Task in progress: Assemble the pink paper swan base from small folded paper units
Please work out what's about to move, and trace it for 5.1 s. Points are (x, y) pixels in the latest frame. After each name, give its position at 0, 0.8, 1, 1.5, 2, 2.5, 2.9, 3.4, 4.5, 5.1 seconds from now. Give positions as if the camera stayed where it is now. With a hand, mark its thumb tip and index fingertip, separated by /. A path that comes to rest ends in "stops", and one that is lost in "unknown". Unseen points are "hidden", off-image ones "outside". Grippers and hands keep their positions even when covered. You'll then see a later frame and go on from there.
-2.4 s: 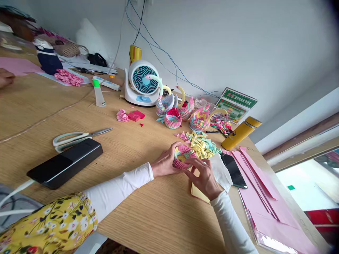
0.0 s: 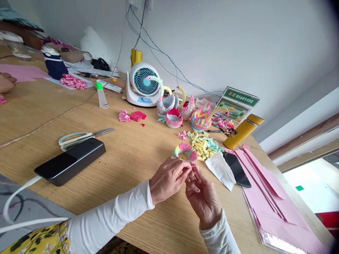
small folded pink paper unit: (192, 167) (190, 166) (191, 169) (195, 175) (186, 160) (186, 161) (185, 161) (185, 163) hidden hidden
left hand: (190, 171)/(193, 170) (189, 170)/(193, 170) (188, 174)/(192, 174) (185, 179)/(188, 175) (182, 165)/(183, 160) (183, 164)/(184, 161) (182, 164)/(184, 160) (183, 170)/(179, 144) (186, 167)/(182, 145) (185, 167)/(183, 145)
right hand: (194, 168)/(195, 166) (193, 170)/(194, 168) (194, 172)/(193, 170) (197, 175)/(196, 172) (188, 162)/(188, 159) (186, 163)/(187, 159) stops

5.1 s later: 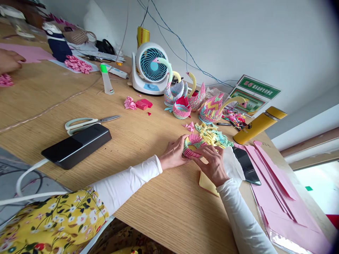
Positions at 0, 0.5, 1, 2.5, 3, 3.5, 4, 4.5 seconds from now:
small folded pink paper unit: hidden hidden (202, 122) (204, 153) (203, 154) (204, 154) (204, 157) (204, 158)
left hand: (191, 159)/(190, 137) (191, 163)/(191, 140) (179, 143)/(182, 133) (199, 156)/(199, 152) (205, 154)/(201, 154) (202, 158)/(204, 152) (201, 159)/(203, 158) (201, 160)/(203, 159)
right hand: (193, 156)/(192, 153) (201, 126)/(199, 126) (203, 121)/(200, 125) (209, 154)/(209, 149) (206, 155)/(206, 150) (207, 155)/(207, 151) (207, 157)/(207, 154) (205, 159)/(206, 155)

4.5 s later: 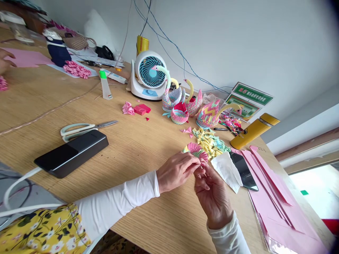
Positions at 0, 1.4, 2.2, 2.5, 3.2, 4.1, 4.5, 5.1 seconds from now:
small folded pink paper unit: (202, 165) (199, 165) (209, 163) (201, 164) (198, 163) stops
left hand: (200, 167)/(202, 166) (196, 168)/(197, 167) (188, 166)/(191, 155) (193, 169)/(192, 163) (188, 164)/(193, 162) (189, 165)/(192, 162) stops
right hand: (204, 166)/(204, 161) (200, 167)/(200, 164) (214, 164)/(213, 160) (203, 165)/(202, 162) (200, 164)/(198, 161) (197, 164)/(196, 161) stops

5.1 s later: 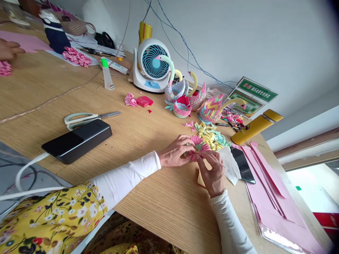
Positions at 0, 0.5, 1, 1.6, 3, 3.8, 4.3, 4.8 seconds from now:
left hand: (192, 158)/(196, 153) (190, 157)/(196, 151) (189, 157)/(195, 153) (190, 159)/(197, 153) (204, 151)/(201, 151) (201, 157)/(207, 156) (203, 159)/(205, 156) (202, 158)/(205, 158)
right hand: (196, 157)/(195, 153) (195, 157)/(194, 154) (193, 156)/(193, 154) (204, 131)/(201, 130) (206, 154)/(204, 149) (205, 155)/(205, 151) (208, 161)/(211, 155) (209, 159)/(210, 156)

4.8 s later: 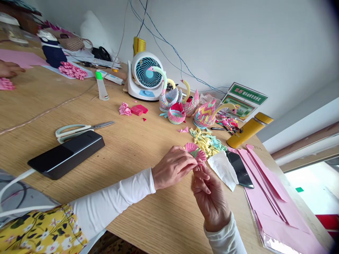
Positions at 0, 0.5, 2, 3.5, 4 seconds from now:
small folded pink paper unit: (199, 164) (198, 164) (195, 162) (190, 162) hidden
left hand: (195, 166)/(198, 165) (193, 164)/(197, 165) (186, 162)/(189, 160) (186, 166)/(190, 159) (184, 164)/(189, 158)
right hand: (202, 166)/(203, 162) (200, 166)/(200, 163) (196, 163)/(194, 160) (191, 163)/(190, 161) (189, 165)/(188, 161)

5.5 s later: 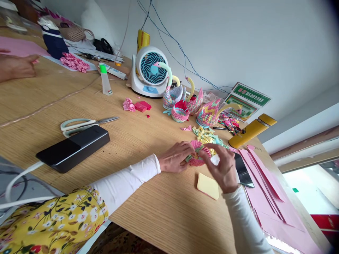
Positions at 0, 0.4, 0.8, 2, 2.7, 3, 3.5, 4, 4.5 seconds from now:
small folded pink paper unit: hidden (186, 127) (190, 126) (209, 160) (206, 163) (206, 163) (203, 162) (202, 163) (201, 176)
left hand: (187, 162)/(196, 155) (179, 152)/(188, 152) (179, 137)/(182, 134) (208, 160)/(205, 165) (202, 166)/(205, 165) (202, 165)/(206, 164) (199, 165)/(203, 164) (199, 165)/(199, 166) (200, 178)/(201, 178)
right hand: (202, 152)/(203, 147) (188, 127)/(184, 126) (193, 125)/(189, 125) (215, 160)/(212, 158) (208, 165)/(208, 159) (206, 164)/(207, 160) (205, 163)/(205, 160) (204, 163)/(204, 160) (203, 177)/(202, 172)

